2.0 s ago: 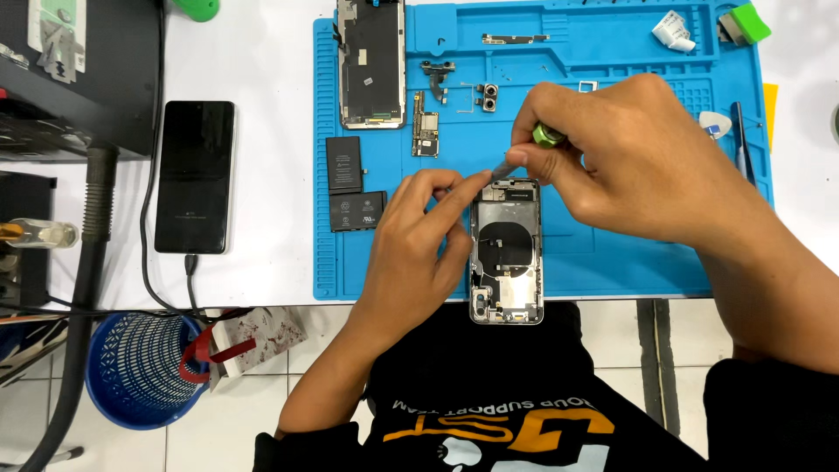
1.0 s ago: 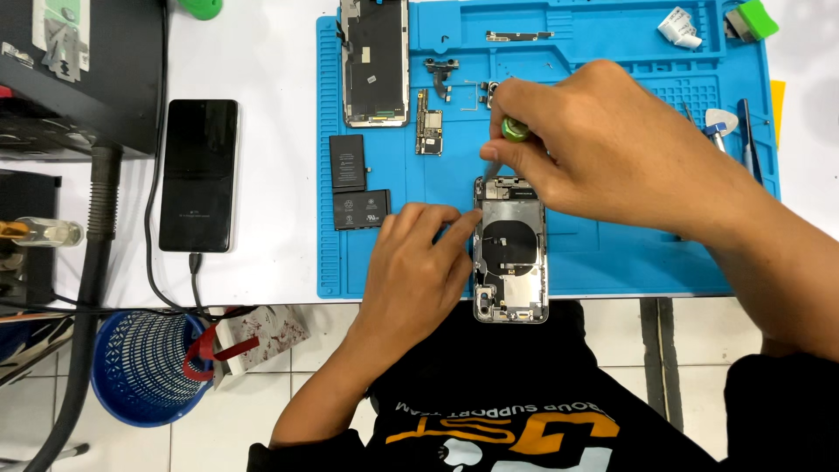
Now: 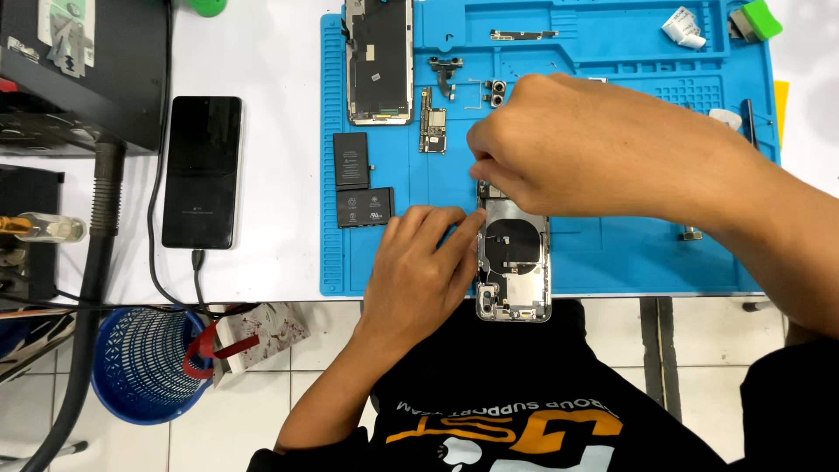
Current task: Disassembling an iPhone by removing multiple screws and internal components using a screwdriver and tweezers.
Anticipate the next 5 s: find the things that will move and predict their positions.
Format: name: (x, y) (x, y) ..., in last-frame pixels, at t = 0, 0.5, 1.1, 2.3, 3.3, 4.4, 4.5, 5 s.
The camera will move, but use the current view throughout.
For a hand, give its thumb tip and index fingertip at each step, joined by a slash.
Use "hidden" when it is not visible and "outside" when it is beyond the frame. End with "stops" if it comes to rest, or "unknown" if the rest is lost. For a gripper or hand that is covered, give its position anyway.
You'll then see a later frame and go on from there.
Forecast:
silver screwdriver with green cap: (508, 147) (505, 149) hidden (501, 170) (502, 171) (538, 130) (548, 134) (544, 171)
right hand: (488, 168)/(532, 177) (477, 178)/(500, 151) (492, 169)/(504, 158) (513, 164)/(515, 173) (517, 163)/(515, 172) (544, 133)/(531, 128) (553, 144)/(543, 136) (592, 171)/(485, 160)

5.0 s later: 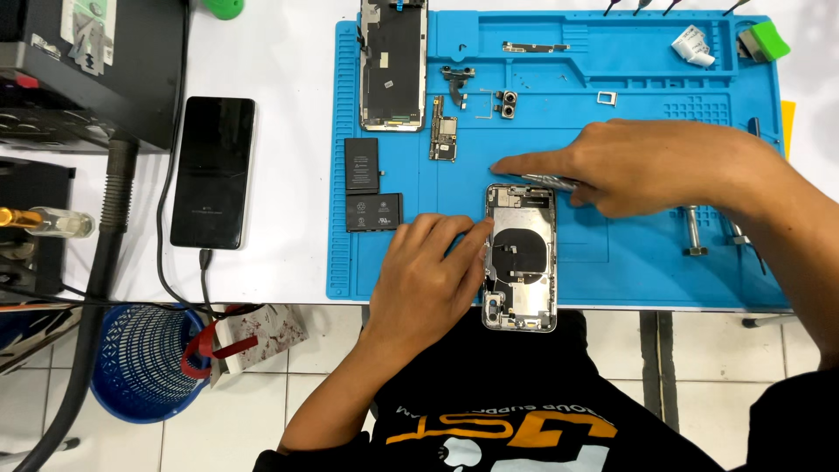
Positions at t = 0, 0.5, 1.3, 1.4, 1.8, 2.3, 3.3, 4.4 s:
silver screwdriver with green cap: (553, 182) (567, 176) (570, 133) (581, 136) (585, 155) (619, 144) (705, 135) (713, 167)
left hand: (478, 248)/(488, 220) (476, 248)/(488, 222) (477, 248)/(487, 222) (477, 247)/(488, 223) (477, 247)/(489, 221) (515, 226)/(499, 185) (526, 209)/(520, 170) (526, 211)/(524, 171)
right hand: (601, 183)/(494, 169) (605, 189)/(520, 168) (582, 130)/(578, 128) (594, 134)/(592, 135) (589, 157)/(588, 159) (630, 148)/(629, 142) (709, 143)/(715, 117) (719, 191)/(730, 156)

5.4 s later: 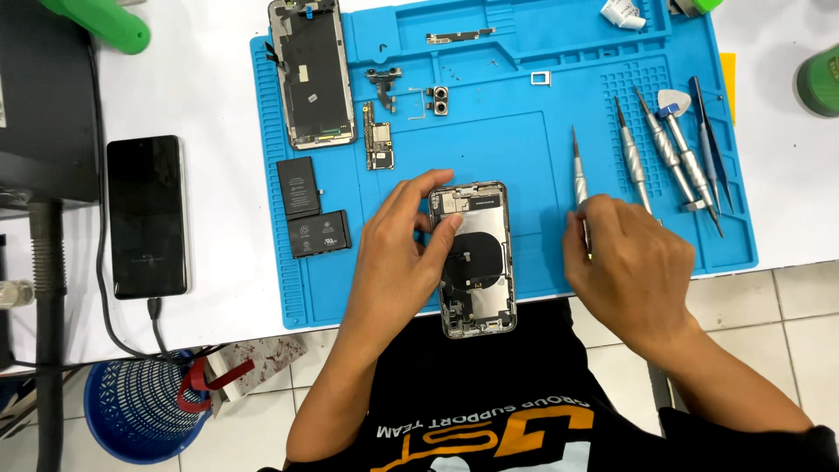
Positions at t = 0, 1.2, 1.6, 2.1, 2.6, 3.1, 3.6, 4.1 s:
silver screwdriver with green cap: (581, 194) (549, 250) stops
silver screwdriver with brass-coloured cap: (632, 160) (480, 177) (451, 190) (446, 189) (445, 182) (445, 175) (452, 166) (448, 175)
left hand: (455, 216)/(453, 175) (458, 229)/(422, 170) (454, 230)/(439, 191) (454, 230)/(434, 190) (450, 233)/(417, 208) (450, 233)/(418, 212) (445, 227)/(417, 204) (444, 229)/(419, 205)
right hand: (584, 209)/(593, 226) (509, 181)/(497, 173) (478, 174)/(485, 180) (469, 176)/(473, 183) (440, 188)/(459, 187) (424, 217)/(438, 177) (436, 198)/(443, 176) (459, 173)/(457, 189)

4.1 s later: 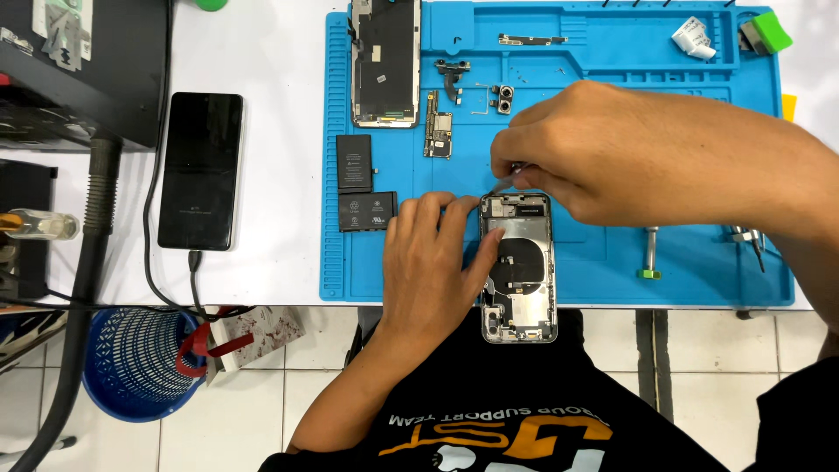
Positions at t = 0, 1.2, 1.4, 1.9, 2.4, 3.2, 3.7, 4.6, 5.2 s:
silver screwdriver with green cap: (650, 241) (650, 241) (650, 241) (650, 241) (650, 241) (650, 241) (666, 210) (552, 176) (550, 179)
silver screwdriver with brass-coloured cap: (514, 176) (548, 124) (559, 146) (565, 166) (583, 165) (642, 174) (622, 254) stops
right hand: (527, 175)/(520, 191) (559, 131)/(539, 122) (591, 160)/(540, 128) (612, 171)/(493, 148) (652, 174)/(526, 130) (628, 218)/(616, 194) (676, 258)/(679, 234) (557, 154)/(572, 156) (545, 161)/(558, 160)

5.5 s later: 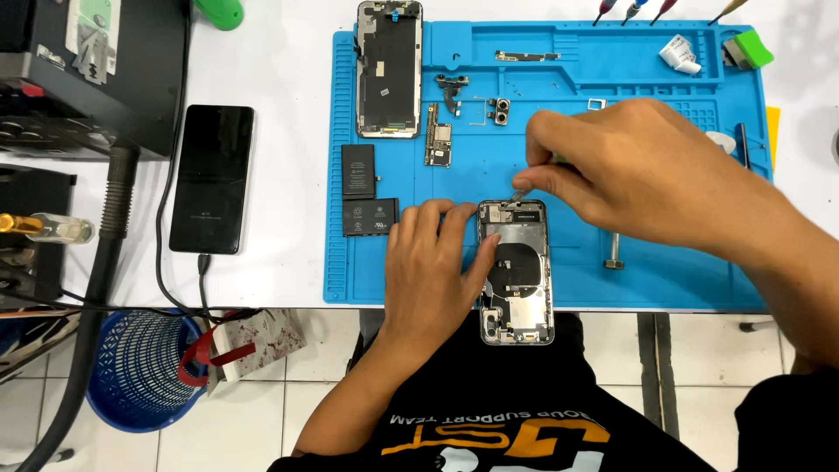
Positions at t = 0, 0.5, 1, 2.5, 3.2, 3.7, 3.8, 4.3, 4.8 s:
silver screwdriver with green cap: (527, 189) (525, 177) (536, 181) (569, 169) (566, 170) (563, 170) (565, 170) (526, 199) (532, 187)
right hand: (524, 187)/(546, 168) (534, 189)/(535, 209) (555, 191)/(518, 182) (564, 186)/(545, 180) (565, 187)/(543, 184) (563, 186)/(542, 184) (556, 186)/(547, 182) (539, 190)/(546, 207) (537, 192)/(541, 196)

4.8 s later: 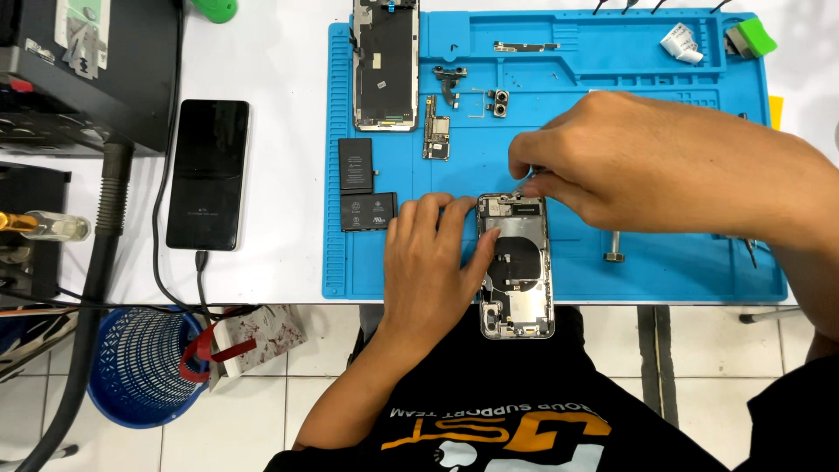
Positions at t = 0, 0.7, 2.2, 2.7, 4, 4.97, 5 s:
silver screwdriver with green cap: (530, 178) (541, 180) (568, 130) (570, 170) (581, 179) (557, 184) (557, 185)
right hand: (537, 185)/(540, 189) (526, 217)/(524, 174) (574, 139)/(566, 118) (596, 188)/(557, 148) (583, 189)/(575, 182) (559, 191)/(557, 196) (560, 191)/(555, 198)

